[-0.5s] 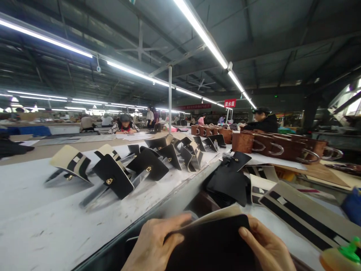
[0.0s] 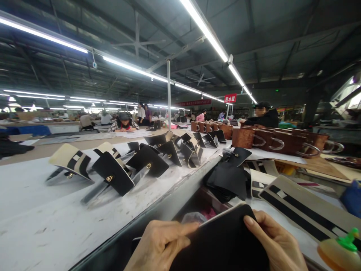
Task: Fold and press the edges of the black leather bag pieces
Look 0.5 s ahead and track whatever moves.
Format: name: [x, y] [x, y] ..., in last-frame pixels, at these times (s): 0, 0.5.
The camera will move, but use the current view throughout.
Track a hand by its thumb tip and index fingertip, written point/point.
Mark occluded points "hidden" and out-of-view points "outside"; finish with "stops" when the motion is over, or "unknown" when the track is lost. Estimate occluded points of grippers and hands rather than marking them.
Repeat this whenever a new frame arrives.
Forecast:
left hand: [187, 235]/[202, 228] [200, 229]/[210, 236]

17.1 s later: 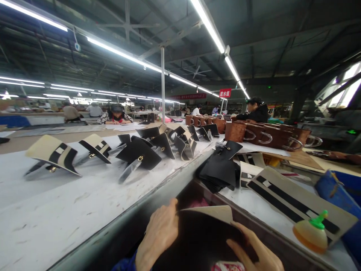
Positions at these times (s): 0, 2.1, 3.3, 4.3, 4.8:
black leather bag flap with gold clasp: [202, 239] [226, 232] [218, 235] [223, 239] [221, 243]
left hand: [171, 215]/[176, 203] [188, 219]/[199, 226] [208, 215]/[216, 207] [217, 221]/[220, 222] [219, 224]/[218, 226]
right hand: [231, 234]/[230, 226] [257, 212]/[251, 202] [230, 217]/[227, 218] [235, 218]/[239, 232] [241, 211]/[235, 230]

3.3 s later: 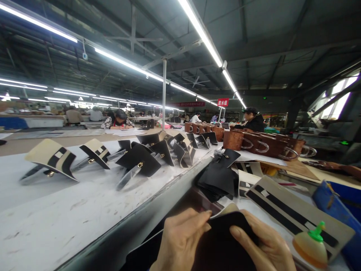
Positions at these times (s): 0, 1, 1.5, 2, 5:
black leather bag flap with gold clasp: [217, 245] [222, 249] [220, 253] [191, 233] [207, 238]
left hand: [207, 224]/[216, 216] [216, 231]/[219, 232] [218, 233]/[217, 235] [165, 190]/[197, 187] [195, 208]/[194, 215]
right hand: [229, 226]/[226, 227] [234, 227]/[238, 242] [239, 220]/[234, 240] [213, 217]/[215, 229] [201, 236]/[206, 228]

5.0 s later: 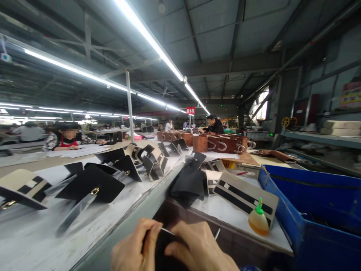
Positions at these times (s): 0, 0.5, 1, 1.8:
black leather bag flap with gold clasp: [168, 252] [189, 239] [294, 177] hidden
right hand: [164, 253]/[169, 241] [236, 229]/[236, 232] [280, 166]/[273, 166] [194, 194]/[193, 188]

